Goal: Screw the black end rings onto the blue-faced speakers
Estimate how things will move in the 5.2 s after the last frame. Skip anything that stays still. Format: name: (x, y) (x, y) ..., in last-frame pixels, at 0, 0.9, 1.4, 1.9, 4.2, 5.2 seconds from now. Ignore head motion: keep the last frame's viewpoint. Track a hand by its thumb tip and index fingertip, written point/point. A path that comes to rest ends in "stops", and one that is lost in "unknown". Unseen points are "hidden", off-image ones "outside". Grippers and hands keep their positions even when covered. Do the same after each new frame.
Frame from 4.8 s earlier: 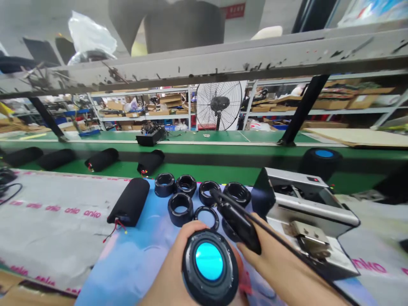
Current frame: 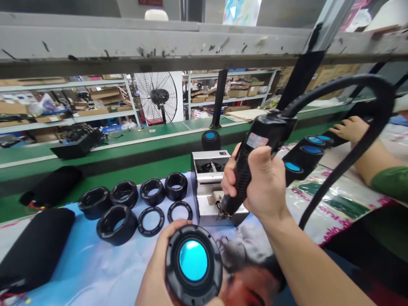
thin black end ring: (194, 264) (194, 263) (194, 265) (193, 262) (192, 256) (193, 263)
left hand: (185, 224)/(187, 224) (214, 300)/(192, 227) (215, 299)/(192, 227) (220, 297)/(193, 230) (226, 303)/(186, 217) outside/(192, 229)

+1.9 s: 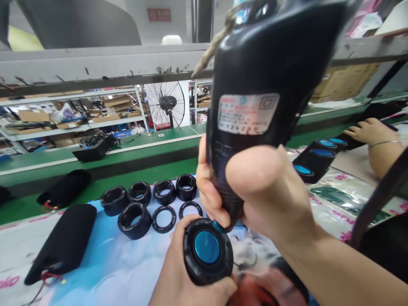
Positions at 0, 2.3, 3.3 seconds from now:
left hand: (234, 279)/(207, 224) (239, 283)/(200, 212) (241, 288)/(206, 223)

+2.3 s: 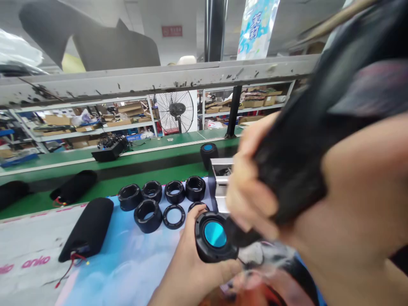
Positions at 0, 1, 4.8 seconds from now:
blue-faced black speaker: (208, 153) (208, 153) (181, 275)
left hand: (246, 265)/(210, 208) (247, 269)/(215, 217) outside/(179, 228)

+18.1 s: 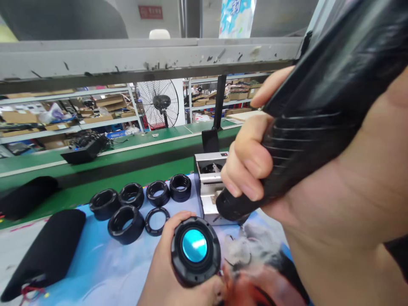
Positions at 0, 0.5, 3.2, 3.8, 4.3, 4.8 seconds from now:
black electric screwdriver: (249, 149) hidden hidden (250, 172) (247, 165) hidden
thin black end ring: (196, 249) (196, 249) (194, 241) (196, 245) (195, 244) (196, 247)
left hand: (222, 273)/(193, 216) (225, 278)/(195, 217) (224, 280)/(192, 212) (221, 280)/(189, 214) (222, 280)/(188, 212) (222, 285)/(197, 216)

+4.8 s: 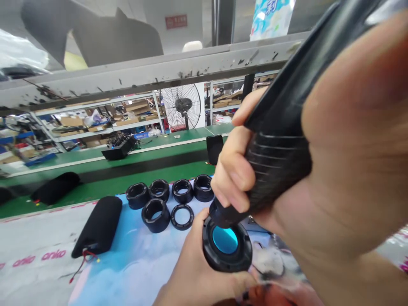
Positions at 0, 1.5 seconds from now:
left hand: (257, 280)/(227, 214) (249, 271)/(216, 213)

